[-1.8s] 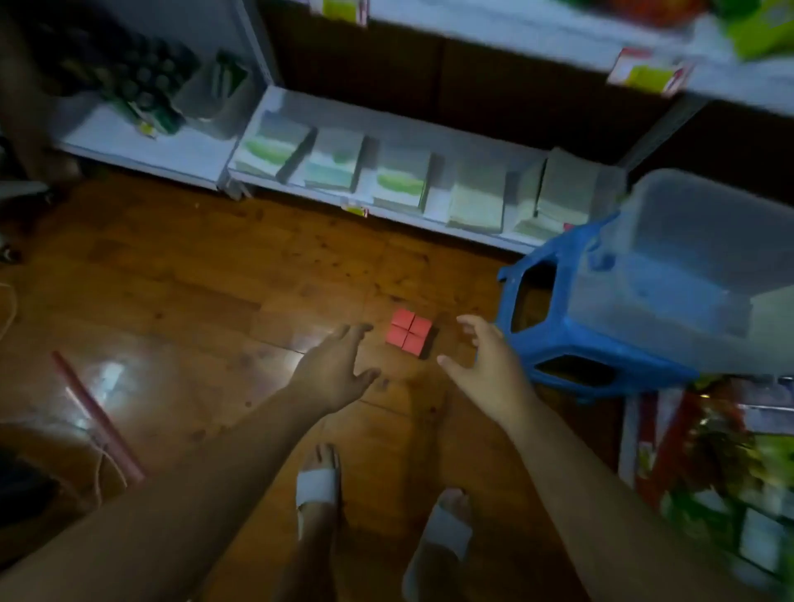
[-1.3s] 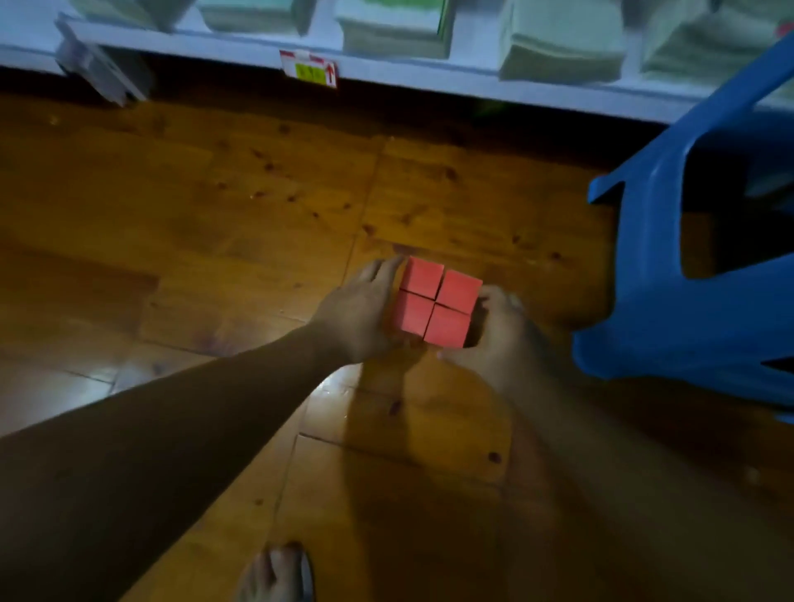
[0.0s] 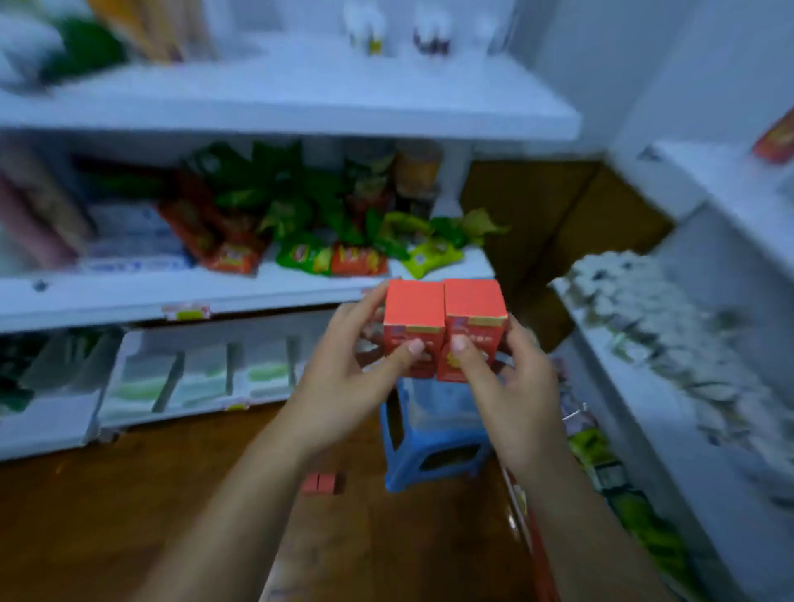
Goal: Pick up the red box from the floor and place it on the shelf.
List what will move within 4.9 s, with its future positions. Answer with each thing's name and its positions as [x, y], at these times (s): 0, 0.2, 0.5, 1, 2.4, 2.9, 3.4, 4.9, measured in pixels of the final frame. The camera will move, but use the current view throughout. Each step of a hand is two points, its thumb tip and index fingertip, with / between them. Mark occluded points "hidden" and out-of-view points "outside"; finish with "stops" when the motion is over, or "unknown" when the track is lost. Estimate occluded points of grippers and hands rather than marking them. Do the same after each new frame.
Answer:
small red box: [413, 325] [552, 257] outside outside [755, 123] [762, 124] stops
small red box: [474, 325] [640, 275] outside outside [791, 121] [789, 117] [790, 118] [779, 127]
left hand: [415, 343]/[394, 284] [574, 256]/[554, 176] outside outside [764, 139]/[775, 103] [764, 140]/[783, 105] [771, 137]/[787, 105] outside
right hand: [461, 335]/[470, 307] [640, 291]/[647, 243] outside outside outside outside outside outside

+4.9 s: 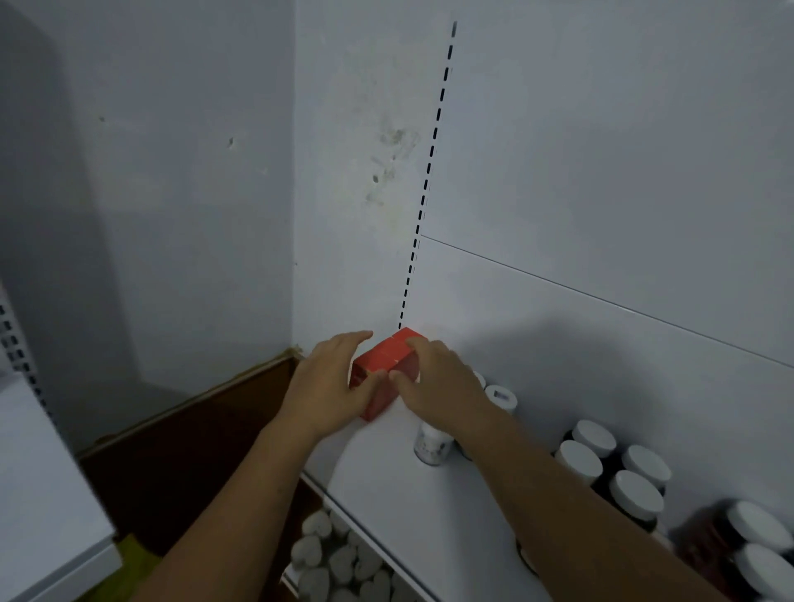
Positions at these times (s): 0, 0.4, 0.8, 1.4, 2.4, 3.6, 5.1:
small red box: hidden hidden hidden hidden outside hidden [421, 375]
small red box: hidden hidden hidden hidden outside hidden [441, 334]
left hand: [388, 372]/[370, 332] [325, 466]/[301, 401] outside unknown
right hand: [394, 372]/[409, 343] [361, 458]/[370, 401] outside unknown

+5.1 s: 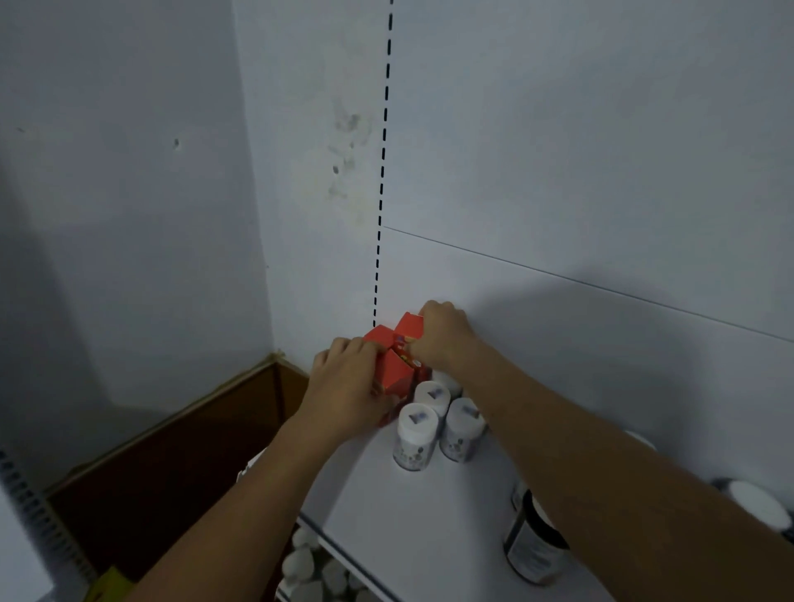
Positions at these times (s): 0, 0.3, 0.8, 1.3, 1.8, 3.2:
small red box: [411, 331] [409, 333] [408, 351] [413, 351] [410, 349] [402, 351]
left hand: [402, 395]/[385, 350] [405, 392]/[382, 353] [404, 396]/[384, 336] [405, 388]/[400, 337] [409, 388]/[403, 340] [370, 318]/[372, 354]
right hand: [406, 338]/[425, 321] [404, 344]/[421, 331] [419, 367]/[417, 363] [429, 363]/[416, 360] [425, 357]/[416, 352] [408, 335]/[399, 325]

